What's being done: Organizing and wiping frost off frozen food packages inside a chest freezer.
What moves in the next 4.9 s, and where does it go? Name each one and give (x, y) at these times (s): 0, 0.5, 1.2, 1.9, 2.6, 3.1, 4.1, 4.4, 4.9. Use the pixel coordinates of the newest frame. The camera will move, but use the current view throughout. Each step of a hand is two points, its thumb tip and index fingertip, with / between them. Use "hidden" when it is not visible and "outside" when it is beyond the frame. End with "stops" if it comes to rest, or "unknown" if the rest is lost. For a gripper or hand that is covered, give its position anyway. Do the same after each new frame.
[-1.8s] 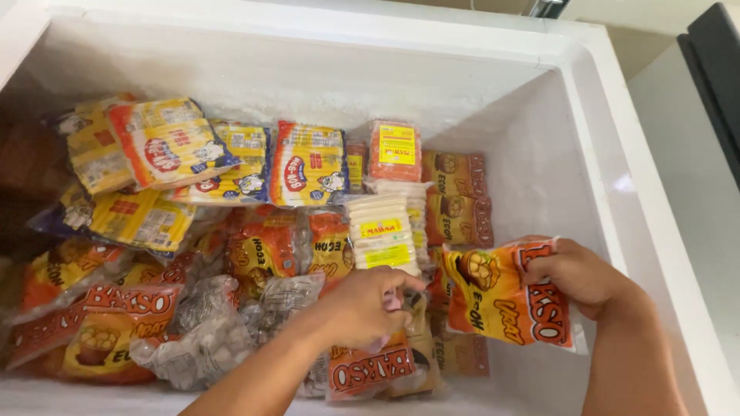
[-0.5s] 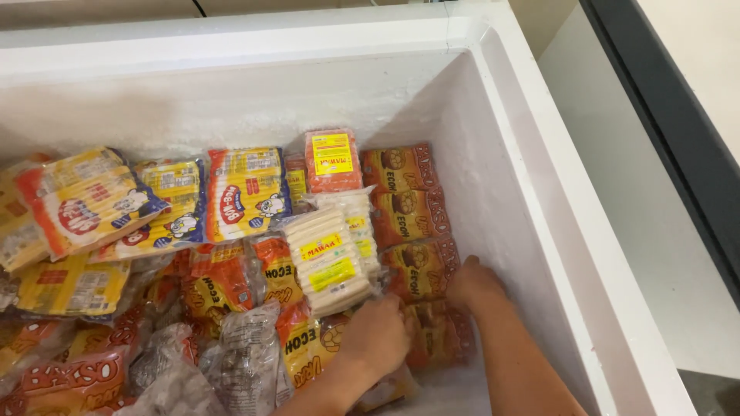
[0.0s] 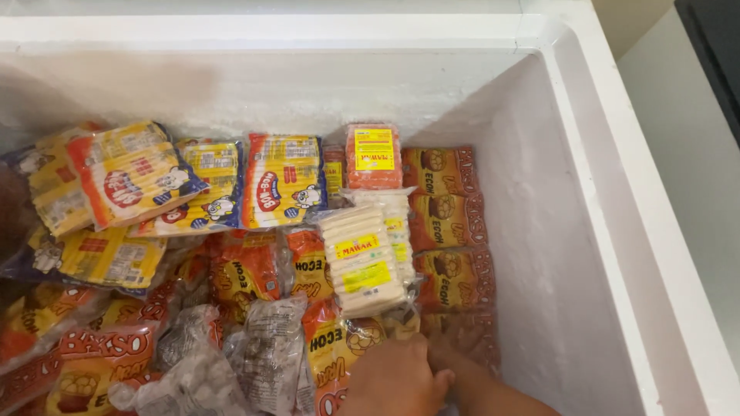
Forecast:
orange Bakso meatball pack: (460, 335) (473, 334) (466, 350) (459, 365) stops
orange Bakso meatball pack: (246, 272) (246, 272) (246, 272) (278, 334) (317, 310) (357, 372) (348, 250) (364, 238) (343, 294)
pink cloth: hidden hidden (384, 294) (325, 311) hidden hidden hidden hidden hidden
right hand: (449, 317)/(461, 308) (432, 309)/(442, 316) (394, 261)/(379, 275) (305, 311)/(319, 296) (302, 306)/(302, 280) (320, 343)/(320, 339) (363, 267)/(360, 232) (371, 260)/(353, 217) (341, 277)/(330, 262)

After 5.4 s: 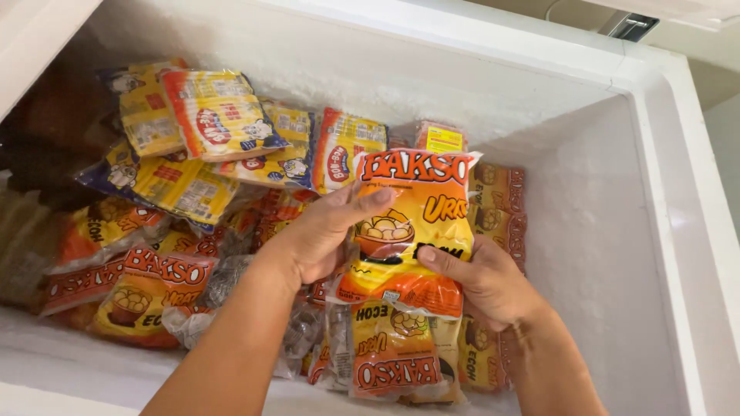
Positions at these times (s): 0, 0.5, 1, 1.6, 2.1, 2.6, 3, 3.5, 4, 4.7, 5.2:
orange Bakso meatball pack: (407, 231) (422, 225) (437, 234) (496, 180) (416, 213) (500, 200) (525, 169) (503, 172) (498, 172) (501, 165) (493, 173)
pink cloth: hidden hidden hidden hidden (441, 278) (519, 252) (527, 214) (486, 216) (487, 187) (488, 146) (512, 161)
left hand: (389, 191)/(403, 182) (415, 246)/(413, 205) (423, 226)/(429, 200) (414, 202)/(430, 186) (397, 219)/(385, 196) (481, 206)/(465, 187) (504, 165)/(489, 155) (485, 168)/(482, 136) (481, 175)/(475, 144) (481, 171)/(477, 141) (483, 159)/(475, 137)
right hand: (427, 250)/(410, 233) (423, 267)/(414, 230) (497, 196)/(457, 188) (566, 188)/(526, 154) (464, 221)/(446, 213) (554, 210)/(534, 201) (569, 181)/(549, 171) (518, 199)/(516, 191) (483, 180)/(489, 151) (488, 160)/(494, 139) (511, 165)/(512, 153)

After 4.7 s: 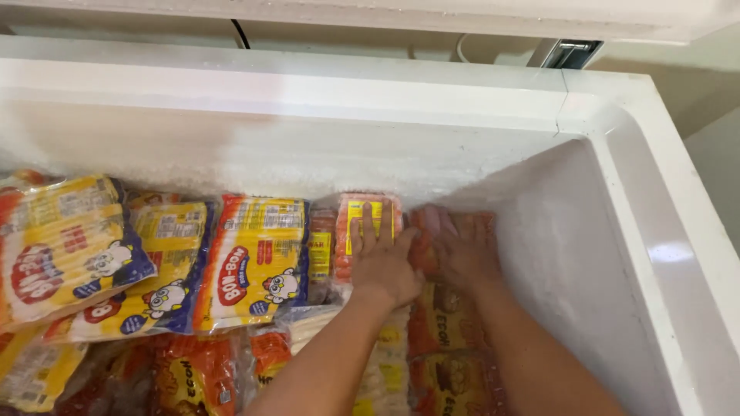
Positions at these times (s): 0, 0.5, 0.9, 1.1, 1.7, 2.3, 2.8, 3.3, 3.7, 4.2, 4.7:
orange Bakso meatball pack: (194, 377) (194, 377) (194, 377) (194, 377) (171, 381) outside outside outside outside outside outside
pink cloth: (432, 218) (464, 241) (300, 346) outside outside outside outside outside outside hidden hidden
left hand: (420, 269)/(411, 224) (417, 258)/(405, 222) (270, 391)/(270, 363) (205, 392)/(202, 392) (196, 414)/(166, 359) outside outside outside outside outside outside
right hand: (435, 240)/(440, 207) (464, 247)/(462, 230) (286, 320)/(297, 298) (204, 409)/(201, 372) outside outside/(200, 394) outside outside outside outside outside

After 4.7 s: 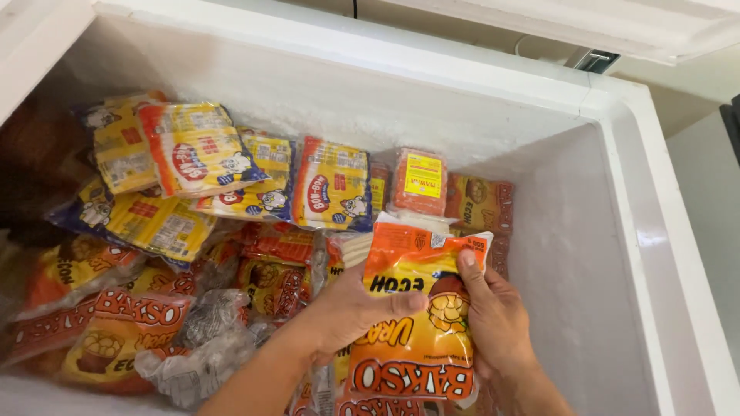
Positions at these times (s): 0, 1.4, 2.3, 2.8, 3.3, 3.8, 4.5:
orange Bakso meatball pack: (419, 312) (422, 292) (429, 297) (405, 304) (470, 329) (498, 254) (486, 245)
left hand: (422, 296)/(424, 268) (409, 293)/(426, 281) (393, 272)/(407, 267) (379, 275)/(374, 267) (444, 316)/(433, 297) (478, 254)/(460, 215) (462, 261)/(460, 212)
right hand: (464, 258)/(439, 259) (505, 258)/(507, 245) (475, 283)/(451, 276) (440, 289)/(423, 283) (493, 304)/(483, 298) (536, 242)/(552, 234) (458, 246)/(479, 221)

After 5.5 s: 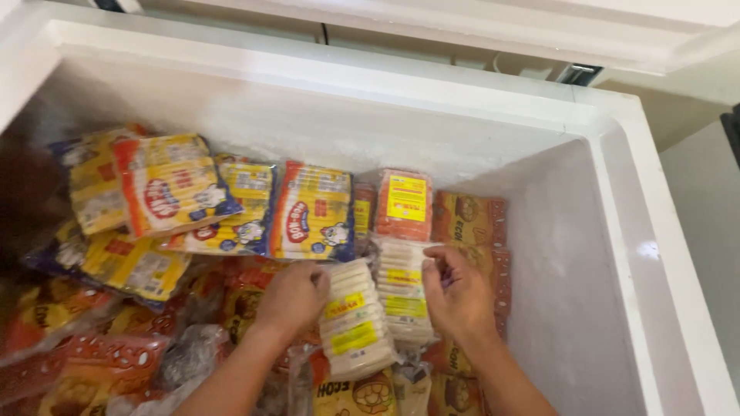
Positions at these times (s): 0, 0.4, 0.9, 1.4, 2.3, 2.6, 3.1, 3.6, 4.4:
orange Bakso meatball pack: (354, 391) (354, 391) (354, 391) (354, 391) (354, 391) (354, 391) (354, 391) (354, 391) (369, 322)
pink cloth: (444, 275) (284, 357) (295, 339) (311, 319) (371, 305) (378, 307) (375, 282) (382, 294) (460, 315)
white Mawar sausage pack: (350, 320) (317, 312) (325, 314) (327, 312) (340, 317) (339, 312) (344, 210) stops
left hand: (328, 280)/(320, 285) (294, 339)/(282, 325) (285, 299)/(285, 296) (305, 311)/(290, 309) (301, 292)/(305, 313) (337, 288)/(319, 307) (346, 191)/(324, 211) (358, 295)/(343, 297) (349, 307)/(344, 278)
right hand: (432, 268)/(429, 253) (286, 351)/(283, 339) (295, 335)/(295, 323) (315, 307)/(313, 293) (352, 304)/(375, 307) (349, 308)/(374, 304) (384, 267)/(383, 274) (382, 279)/(381, 280) (430, 304)/(444, 299)

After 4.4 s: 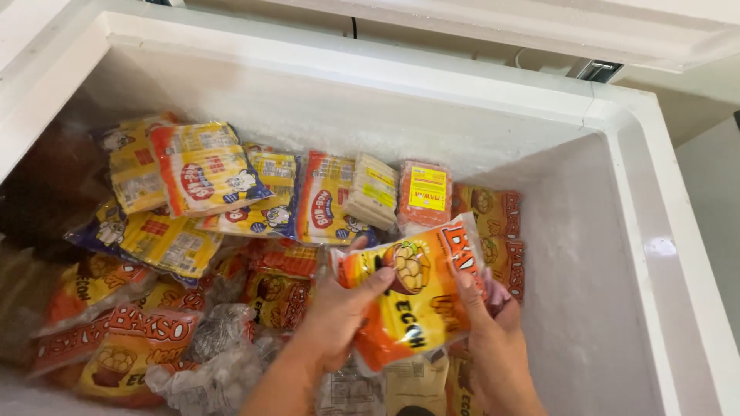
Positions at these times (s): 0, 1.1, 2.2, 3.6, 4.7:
orange Bakso meatball pack: (410, 295) (430, 319) (419, 300) (458, 296) (420, 251)
pink cloth: (495, 291) (538, 293) (420, 292) hidden hidden
left hand: (393, 280)/(384, 255) (433, 332)/(431, 292) (405, 300)/(402, 262) (443, 332)/(441, 300) (417, 261)/(413, 224)
right hand: (467, 280)/(478, 278) (510, 297)/(537, 277) (466, 303)/(477, 263) (464, 308)/(460, 278) (453, 253)/(453, 254)

